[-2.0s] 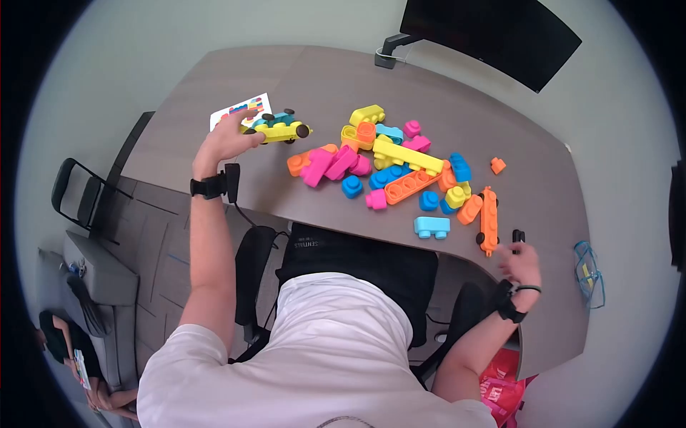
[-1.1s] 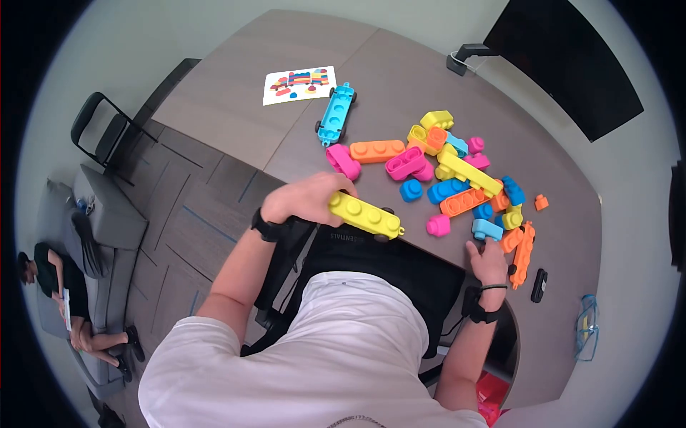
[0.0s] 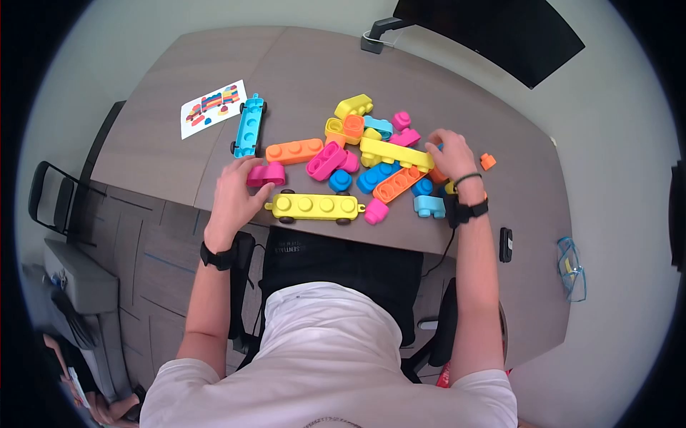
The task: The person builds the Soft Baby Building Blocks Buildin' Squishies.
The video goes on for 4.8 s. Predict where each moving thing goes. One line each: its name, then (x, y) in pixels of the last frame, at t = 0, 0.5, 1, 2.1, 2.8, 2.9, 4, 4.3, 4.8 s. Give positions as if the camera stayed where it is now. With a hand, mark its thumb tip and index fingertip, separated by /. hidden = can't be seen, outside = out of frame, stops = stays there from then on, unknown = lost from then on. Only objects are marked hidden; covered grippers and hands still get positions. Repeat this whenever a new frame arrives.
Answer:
yellow wheeled base: (315, 207) (315, 207) (315, 207) (316, 207) (321, 206) (322, 206) (326, 216) (323, 218) (311, 221)
pink one-stud block: (402, 120) (401, 115) (303, 174) (279, 196) (291, 197) (291, 197) hidden hidden hidden
pink three-stud block: (405, 138) (405, 138) (405, 138) (389, 145) (385, 132) (362, 155) (316, 213) stops
yellow one-stud block: (370, 159) (370, 159) (370, 159) (370, 159) (370, 159) (370, 159) (371, 155) (371, 154) (320, 174)
blue three-stud block: (441, 148) (432, 135) (421, 121) stops
left hand: (268, 180)/(259, 157) (255, 145)/(249, 120) (316, 185)/(312, 145) (282, 208)/(280, 191) (290, 211)/(289, 194) (290, 210)/(289, 190) (302, 217)/(301, 191) (300, 218)/(298, 190) (316, 191)/(317, 145)
right hand: (428, 141)/(434, 136) (403, 113)/(401, 108) (307, 178)/(313, 156) (401, 143)/(391, 121) (385, 149)/(398, 121) (369, 170)/(376, 137) (353, 149)/(375, 142) (368, 161)/(380, 145) (322, 172)/(331, 161)

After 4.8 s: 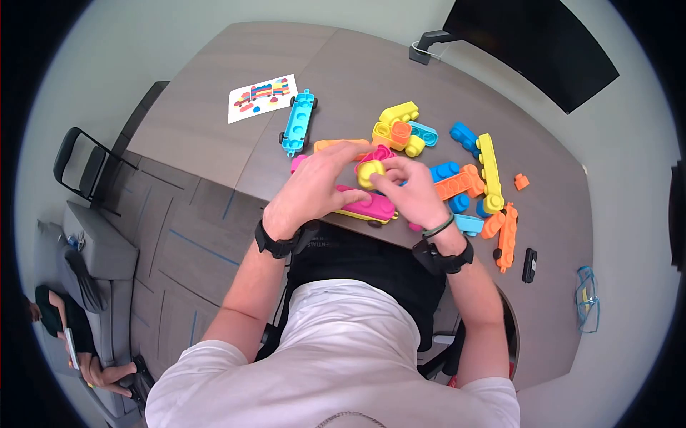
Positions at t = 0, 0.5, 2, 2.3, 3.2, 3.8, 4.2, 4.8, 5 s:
yellow one-stud block: (371, 173) (346, 186) (350, 191) (346, 191) (340, 191) (341, 191) (341, 190) (335, 189) (334, 189)
light blue two-stud block: (423, 134) (418, 129) (377, 197) (374, 197) (370, 202) stops
orange one-stud block: (521, 182) (521, 182) (521, 182) (521, 182) (521, 182) (518, 181) (487, 146) (355, 192) (353, 190)
left hand: (366, 188)/(373, 144) (340, 196)/(353, 173) (344, 199)/(356, 178) (343, 201)/(351, 179) (339, 198)/(343, 176) (336, 197)/(341, 176) stops
right hand: (373, 171)/(380, 162) (423, 128)/(426, 116) (379, 213)/(378, 181) (376, 213)/(376, 179) (461, 193)/(474, 185) (512, 183)/(520, 171) (478, 150)/(491, 135) (360, 192)/(368, 158) (392, 132)/(403, 108)

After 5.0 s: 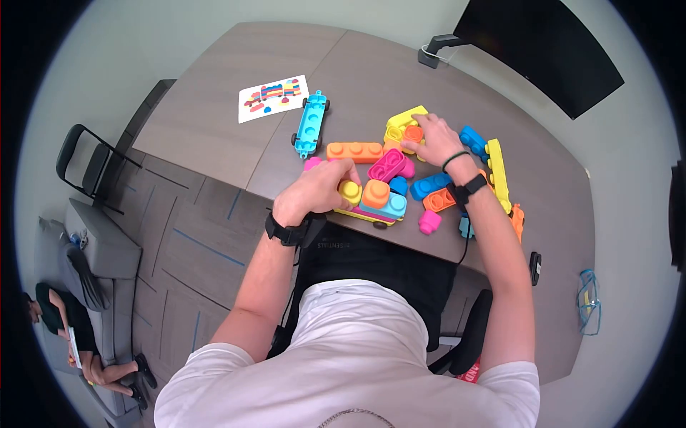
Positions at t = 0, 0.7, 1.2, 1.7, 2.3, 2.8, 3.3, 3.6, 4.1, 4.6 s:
yellow wheeled base: (361, 216) (361, 216) (361, 216) (361, 216) (352, 213) (283, 188) (285, 187) (289, 187) (292, 187) (295, 183)
light blue wheeled base: (311, 124) (311, 124) (311, 124) (311, 124) (311, 124) (310, 122) (328, 102) (399, 171) (364, 228) (385, 181)
pink one-stud block: hidden hidden hidden hidden hidden (251, 161) (236, 155) hidden hidden hidden
pink three-stud block: (369, 213) (369, 213) (369, 213) (369, 213) (369, 213) (287, 185) (294, 185) (297, 184) (303, 185) (304, 178)
yellow one-stud block: (349, 192) (349, 191) (349, 191) (348, 190) (338, 186) (259, 160) hidden hidden hidden hidden
light blue two-stud block: (386, 205) (386, 205) (386, 205) (386, 205) (386, 205) (290, 180) (296, 179) (300, 177) (308, 178) (311, 168)
orange one-stud block: (375, 194) (375, 194) (375, 194) (375, 194) (375, 194) (274, 159) (271, 157) (274, 156) (280, 157) (279, 151)
orange one-stud block: (413, 135) (427, 149) (414, 195) (403, 195) (388, 195) (301, 169) (291, 162) (292, 160) (300, 160) (300, 153)
left hand: (347, 204)/(351, 178) (347, 204)/(350, 179) (348, 205)/(351, 179) (344, 205)/(348, 179) (334, 199)/(338, 174) (262, 175)/(270, 150) (288, 180)/(283, 148) (290, 178)/(286, 148) (299, 177)/(295, 149) (303, 168)/(296, 141)
right hand: (405, 136)/(416, 112) (422, 162)/(431, 141) (422, 205)/(424, 181) (411, 207)/(412, 185) (393, 205)/(392, 182) (329, 141)/(313, 126) (335, 108)/(335, 93) (412, 160)/(417, 126) (351, 209)/(341, 188) (400, 177)/(396, 175)

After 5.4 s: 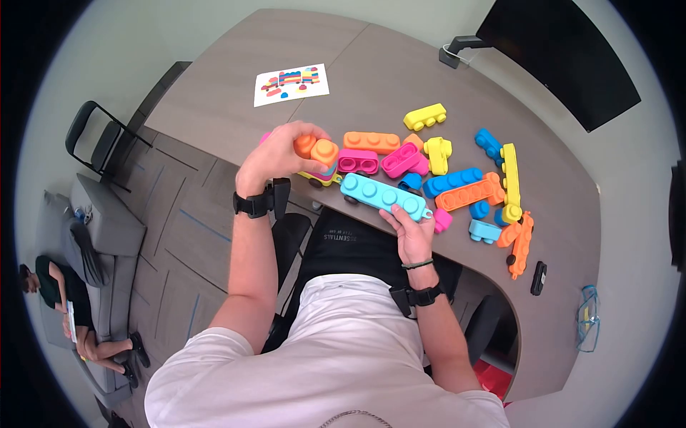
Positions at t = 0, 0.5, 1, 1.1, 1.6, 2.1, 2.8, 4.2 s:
pink three-stud block: (320, 175) (313, 171) (293, 164) stops
light blue two-stud block: (327, 170) (320, 166) (303, 161) stops
orange four-stud block: (465, 195) (465, 195) (465, 195) (465, 195) (465, 195) (465, 195) (465, 195) (400, 188)
left hand: (321, 167)/(324, 139) (315, 163)/(315, 136) (311, 128)/(313, 106) (316, 128)/(320, 108) (402, 191)/(408, 178) (379, 197)/(392, 174) (398, 182)/(401, 159) (368, 181)/(382, 160)
right hand: (395, 202)/(399, 193) (395, 214)/(408, 210) (510, 214)/(522, 214) (515, 221)/(528, 224) (506, 233)/(518, 231) (505, 233)/(517, 229) (506, 228)/(519, 212) (425, 216)/(441, 189)

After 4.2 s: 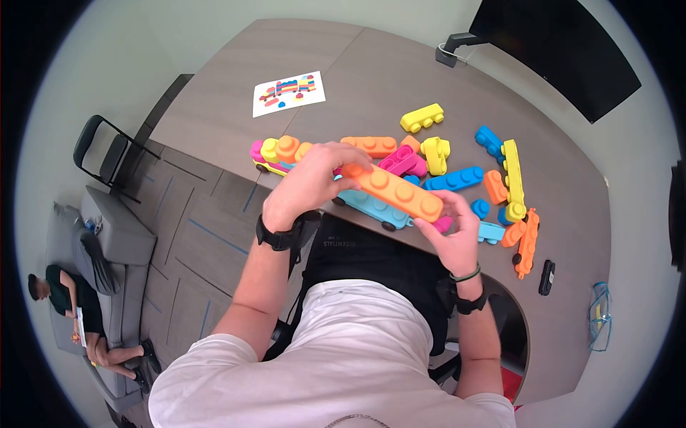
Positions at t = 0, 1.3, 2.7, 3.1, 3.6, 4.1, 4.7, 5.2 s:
orange four-stud block: (392, 190) (373, 201) (367, 205) stops
blue one-stud block: (412, 181) (410, 186) (345, 177) (338, 176) (341, 178) (340, 178) (350, 180) (341, 178)
yellow three-stud block: (422, 118) (422, 118) (422, 118) (422, 118) (424, 118) (443, 142) (386, 199) (376, 193)
left hand: (359, 185)/(372, 164) (343, 188)/(356, 173) (333, 181)/(351, 162) (324, 178)/(343, 162) (330, 181)/(349, 169) (330, 180)/(346, 167) (344, 181)/(360, 169) (331, 175)/(349, 165)
right hand: (419, 218)/(434, 189) (398, 205)/(408, 189) (510, 209)/(525, 203) (447, 146)/(450, 129) (436, 119)/(432, 105) (437, 143)/(436, 133) (380, 212)/(392, 190) (374, 205)/(383, 181)

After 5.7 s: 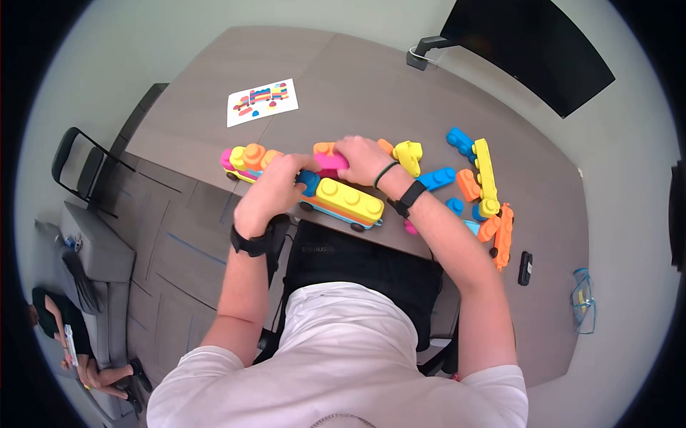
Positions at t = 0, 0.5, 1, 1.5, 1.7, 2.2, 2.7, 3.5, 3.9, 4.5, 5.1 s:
pink two-stud block: (331, 164) (321, 169) (309, 173) (318, 182) (321, 184) (337, 194) (355, 186) (325, 192) stops
pink two-stud block: (369, 166) (367, 167) (366, 167) (387, 142) (396, 148) (381, 192) (378, 195) (366, 206) stops
blue four-stud block: (432, 180) (432, 180) (432, 180) (432, 180) (432, 180) (432, 180) (432, 180) (428, 184) (400, 165) (345, 183) (346, 185)
left hand: (299, 181)/(314, 163) (305, 165)/(315, 129) (294, 178)/(309, 153) (300, 187)/(317, 165) (304, 189)/(320, 164) (355, 202)/(370, 163) (349, 202)/(362, 172) (355, 200)/(367, 163) (336, 162)/(328, 119) (319, 163)/(319, 144) (319, 174)/(321, 155)
right hand: (340, 167)/(337, 149) (330, 196)/(334, 150) (364, 173)/(362, 144) (386, 151)/(391, 127) (392, 156)/(395, 123) (382, 185)/(379, 166) (368, 212)/(373, 181) (447, 192)/(448, 171) (414, 185)/(433, 159) (358, 202)/(373, 172) (366, 211)/(373, 172)

